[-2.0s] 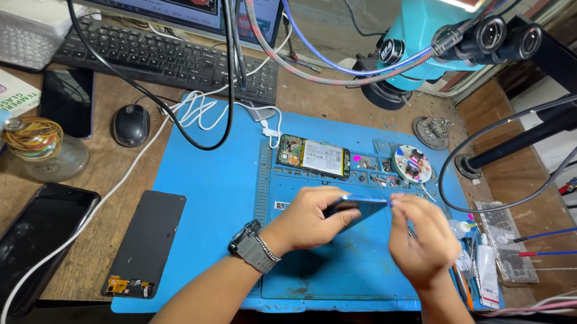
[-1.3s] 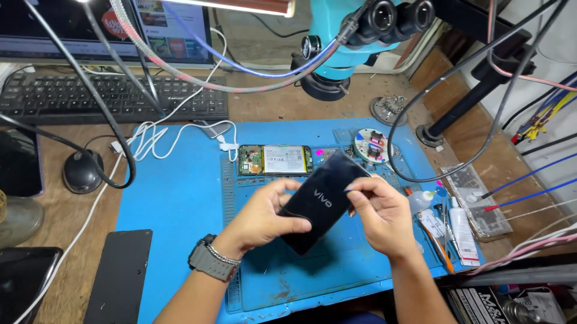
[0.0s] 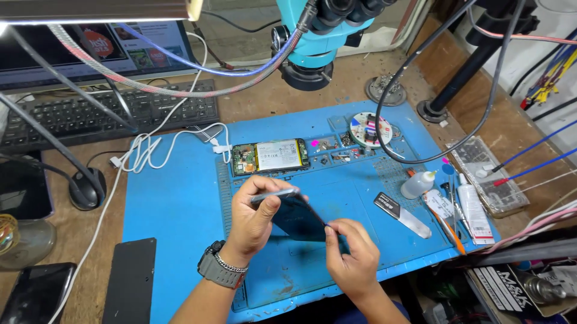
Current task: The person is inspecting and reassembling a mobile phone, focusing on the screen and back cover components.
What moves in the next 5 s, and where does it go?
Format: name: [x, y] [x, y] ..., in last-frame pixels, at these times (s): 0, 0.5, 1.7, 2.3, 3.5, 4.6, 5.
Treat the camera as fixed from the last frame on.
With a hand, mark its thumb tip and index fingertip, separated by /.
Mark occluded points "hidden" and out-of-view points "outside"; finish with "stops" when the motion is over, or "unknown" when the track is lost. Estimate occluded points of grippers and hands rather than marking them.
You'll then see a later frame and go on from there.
vivo phone body with black screen: [296, 216] [280, 217] [320, 240] [327, 255] [348, 238] [350, 235] [344, 238]
light blue phone back cover: [299, 200] [280, 212] [321, 237] [328, 253] [350, 234] [352, 230] [346, 234]
small blue pry pick: hidden hidden [325, 243] [330, 259] hidden [382, 238] [377, 243]
left hand: [277, 199]/[279, 192] [285, 210]/[289, 210] [323, 248]/[328, 237] [329, 259]/[336, 243] [336, 248]/[342, 234] [337, 243]/[341, 237] [340, 246]/[339, 239]
right hand: [330, 229]/[328, 227] [312, 222]/[312, 216] [330, 248]/[329, 240] [336, 266]/[335, 254] [384, 241]/[381, 238] [386, 238]/[387, 234] [380, 246]/[382, 241]

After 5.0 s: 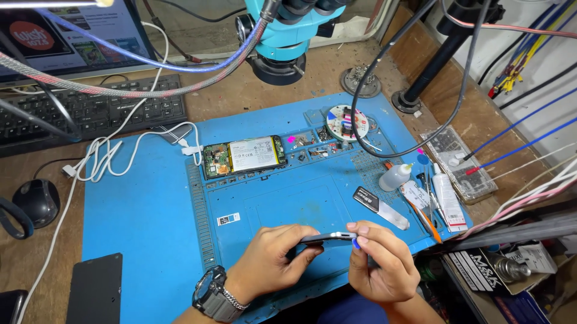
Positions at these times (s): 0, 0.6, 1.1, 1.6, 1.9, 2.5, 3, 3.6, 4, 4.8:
vivo phone body with black screen: [323, 239] [329, 253] [333, 260] [334, 263] [336, 264] [337, 269] [337, 269] [324, 256] stops
light blue phone back cover: [325, 236] [331, 251] [335, 257] [336, 260] [336, 262] [338, 267] [338, 266] [326, 254] stops
small blue pry pick: [356, 243] [352, 262] [360, 270] [360, 274] [360, 274] [363, 281] [364, 279] [349, 261] [332, 260] [352, 268]
left hand: [319, 248]/[318, 241] [329, 263]/[325, 251] [336, 273]/[329, 253] [332, 266]/[329, 256] [327, 265]/[329, 258] [323, 267]/[329, 262] [322, 266]/[329, 260] [314, 254]/[315, 251] [312, 260]/[319, 254] [308, 259]/[317, 253]
right hand: [359, 246]/[362, 241] [356, 265]/[361, 258] [363, 273]/[368, 268] [364, 277]/[368, 272] [363, 277]/[368, 274] [368, 282]/[372, 278] [368, 281]/[374, 277] [355, 268]/[354, 257] [340, 269]/[342, 261] [354, 273]/[360, 266]

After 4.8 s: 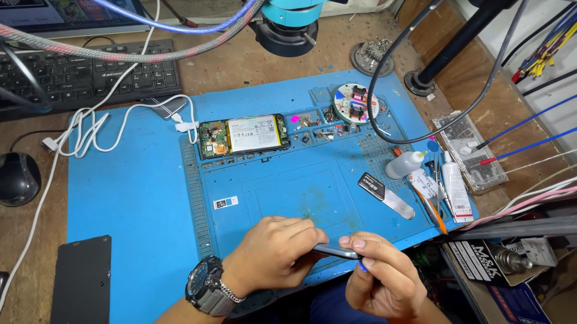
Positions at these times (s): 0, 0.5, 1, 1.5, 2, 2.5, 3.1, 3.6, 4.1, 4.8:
vivo phone body with black screen: [334, 253] [335, 253] [332, 248] [332, 248] [331, 241] [331, 245] [308, 223] [309, 245] [330, 236] [338, 243]
light blue phone back cover: [335, 250] [337, 250] [333, 245] [334, 246] [332, 239] [332, 243] [312, 219] [309, 242] [327, 221] [337, 229]
small blue pry pick: [362, 265] [363, 265] [358, 258] [369, 258] [363, 249] [339, 250] [329, 197] [322, 211] stops
left hand: [312, 251]/[322, 245] [313, 249]/[323, 245] [313, 250]/[320, 241] [313, 247]/[318, 240] [320, 246]/[320, 237] [312, 251]/[316, 243] [291, 230]/[299, 231] [291, 251]/[301, 242] [325, 244]/[310, 223] [331, 249]/[320, 229]
right hand: [364, 270]/[370, 263] [366, 270]/[373, 263] [360, 262]/[366, 258] [372, 258]/[373, 253] [367, 249]/[368, 246] [344, 257]/[347, 249] [332, 209]/[337, 183] [329, 241]/[323, 234] [356, 235]/[347, 224] [368, 245]/[360, 230]

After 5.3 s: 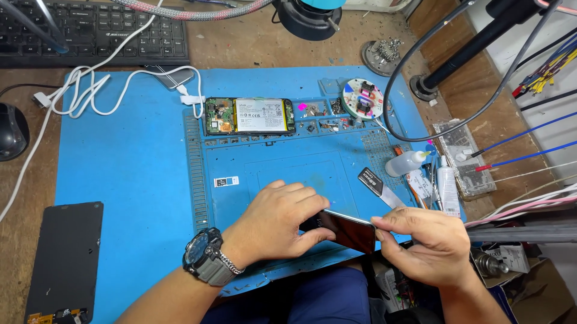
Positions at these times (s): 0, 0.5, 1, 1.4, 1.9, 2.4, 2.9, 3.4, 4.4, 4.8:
vivo phone body with black screen: [345, 230] [353, 242] [337, 240] [289, 201] [283, 197] [284, 195] [285, 198] [282, 194] [273, 206] [302, 219]
light blue phone back cover: [346, 217] [354, 235] [338, 232] [291, 193] [287, 191] [287, 188] [287, 189] [284, 186] [274, 198] [304, 215]
small blue pry pick: [327, 201] [327, 201] [327, 201] [326, 198] [337, 209] [333, 210] hidden hidden [281, 198] [338, 219]
left hand: [335, 238]/[324, 212] [334, 239]/[324, 229] [315, 242]/[314, 228] [267, 198]/[270, 189] [276, 199]/[283, 188] [278, 198]/[280, 188] [283, 200]/[284, 190] [282, 197]/[280, 188] [282, 214]/[276, 208] [322, 228]/[324, 214]
right hand: [378, 226]/[376, 222] [382, 246]/[385, 247] [364, 238]/[362, 246] [330, 202]/[326, 187] [340, 214]/[339, 205] [334, 213]/[334, 206] [331, 211]/[332, 207] [323, 204]/[324, 200] [290, 201]/[286, 200] [344, 223]/[343, 218]

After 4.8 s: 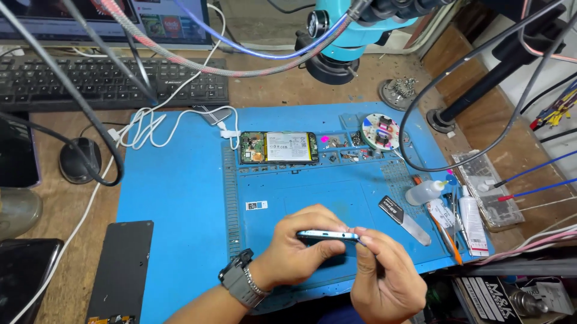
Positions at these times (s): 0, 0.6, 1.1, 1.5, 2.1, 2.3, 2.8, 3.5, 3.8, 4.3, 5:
vivo phone body with black screen: [325, 238] [319, 247] [316, 246] [306, 253] [337, 252] [346, 252] [325, 224] [331, 229] [331, 234] [325, 229] [342, 255]
light blue phone back cover: [326, 234] [320, 244] [317, 245] [306, 248] [341, 250] [352, 250] [334, 214] [345, 223] [346, 229] [335, 225] [361, 259]
small blue pry pick: [357, 238] [351, 247] [336, 251] [306, 257] hidden hidden hidden [387, 222] stops
left hand: [343, 245]/[344, 233] [337, 251]/[325, 237] [329, 252]/[325, 238] [325, 257]/[320, 249] [345, 269]/[338, 267] [348, 265]/[345, 255] [345, 253]/[315, 194] [350, 254]/[329, 196] [347, 258]/[331, 202] [345, 253]/[318, 198] [349, 293]/[356, 244]
right hand: [363, 242]/[362, 237] [355, 253]/[355, 242] [346, 257]/[342, 247] [323, 277]/[315, 255] [324, 283]/[322, 267] [426, 253]/[406, 249] [379, 226]/[372, 211] [358, 255]/[356, 224] [359, 258]/[355, 231] [352, 251]/[349, 230] [363, 275]/[349, 226]

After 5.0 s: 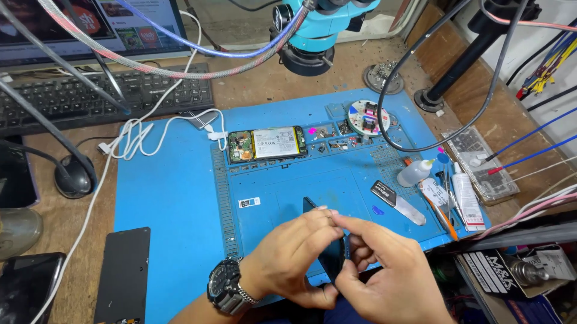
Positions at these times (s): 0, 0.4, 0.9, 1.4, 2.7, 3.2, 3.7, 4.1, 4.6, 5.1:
vivo phone body with black screen: [328, 245] [317, 221] [315, 222] [325, 242] [308, 221] [315, 213] [317, 223] [311, 231] stops
light blue phone back cover: [346, 247] [317, 211] [317, 216] [350, 241] [344, 217] [346, 215] [334, 201] [335, 211] [341, 215] [341, 215]
left hand: [336, 281]/[339, 233] [347, 313]/[352, 255] [345, 282]/[348, 268] [332, 274]/[328, 216] [352, 262]/[340, 269] [323, 251]/[314, 246] [300, 244]/[297, 207] [313, 264]/[294, 220] [316, 256]/[312, 203] [314, 243]/[310, 210]
right hand: [351, 263]/[334, 216] [364, 270]/[354, 262] [376, 271]/[356, 250] [366, 250]/[366, 212] [389, 238]/[357, 233] [357, 264]/[355, 239] [360, 246]/[347, 211] [360, 255]/[355, 234] [447, 231]/[448, 218] [454, 200]/[465, 213]

